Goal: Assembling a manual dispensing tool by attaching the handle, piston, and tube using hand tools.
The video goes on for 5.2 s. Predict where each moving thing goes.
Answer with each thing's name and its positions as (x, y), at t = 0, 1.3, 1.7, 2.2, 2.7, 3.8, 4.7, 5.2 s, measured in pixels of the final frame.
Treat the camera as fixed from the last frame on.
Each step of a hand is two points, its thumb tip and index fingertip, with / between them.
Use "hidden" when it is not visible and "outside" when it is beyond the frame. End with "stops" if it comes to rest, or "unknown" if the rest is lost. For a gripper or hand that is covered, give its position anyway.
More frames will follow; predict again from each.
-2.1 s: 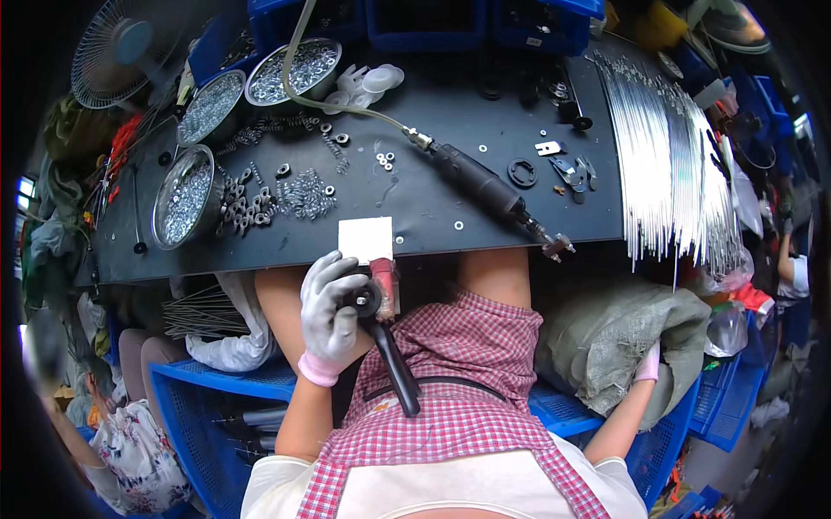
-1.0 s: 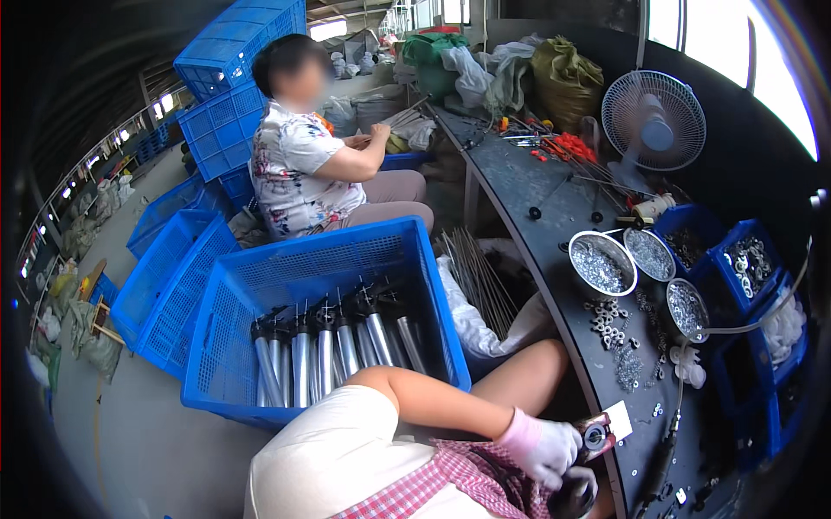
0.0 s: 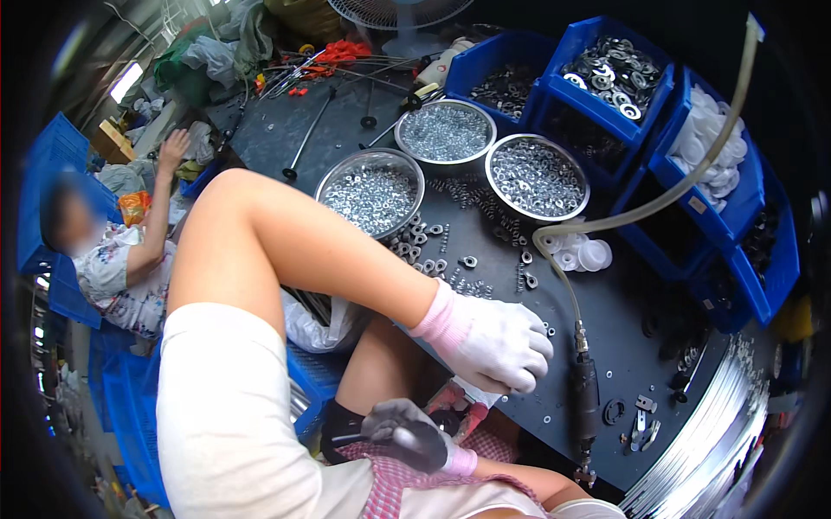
black handle with ring head: (439, 420) (439, 420) (439, 420) (439, 420) (418, 416) (432, 443) stops
round black plastic cap: (419, 445) outside (382, 120) (425, 455) (472, 480) (498, 470) hidden hidden
left hand: (502, 382)/(521, 377) (345, 199)/(346, 181) (330, 193)/(331, 177) (368, 185)/(383, 177) (405, 410)/(410, 366) (435, 394)/(449, 383) unknown
right hand: (395, 433)/(372, 413) outside (407, 78)/(378, 120) (412, 439)/(393, 413) (479, 467)/(474, 440) (494, 446)/(500, 430) unknown

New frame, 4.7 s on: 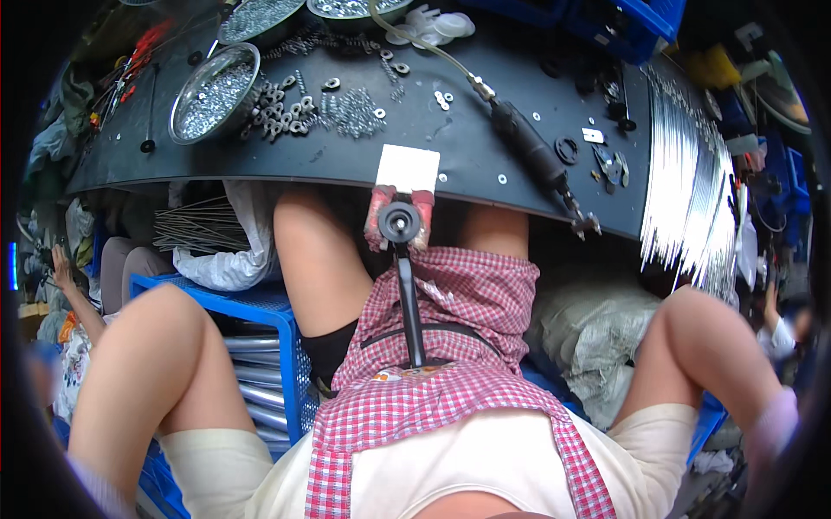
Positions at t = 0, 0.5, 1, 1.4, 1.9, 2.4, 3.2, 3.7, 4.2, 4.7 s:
round black plastic cap: hidden hidden (554, 75) (568, 86) (555, 80) (441, 237) (436, 105) (403, 72) (437, 232) (429, 239)
small metal coil spring: (390, 71) (390, 71) (390, 71) (390, 71) (390, 71) (390, 71) (390, 71) (395, 120) (407, 210) (400, 218)

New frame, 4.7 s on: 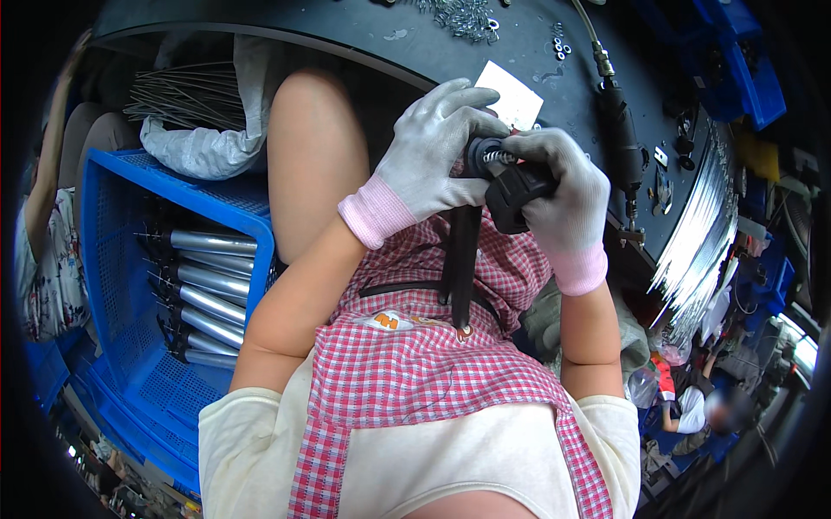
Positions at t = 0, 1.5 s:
black handle with ring head: (467, 234) (475, 250)
round black plastic cap: (517, 195) (485, 166)
left hand: (502, 196)/(493, 125) (483, 227)/(491, 119)
right hand: (515, 180)/(514, 146) (514, 216)/(510, 173)

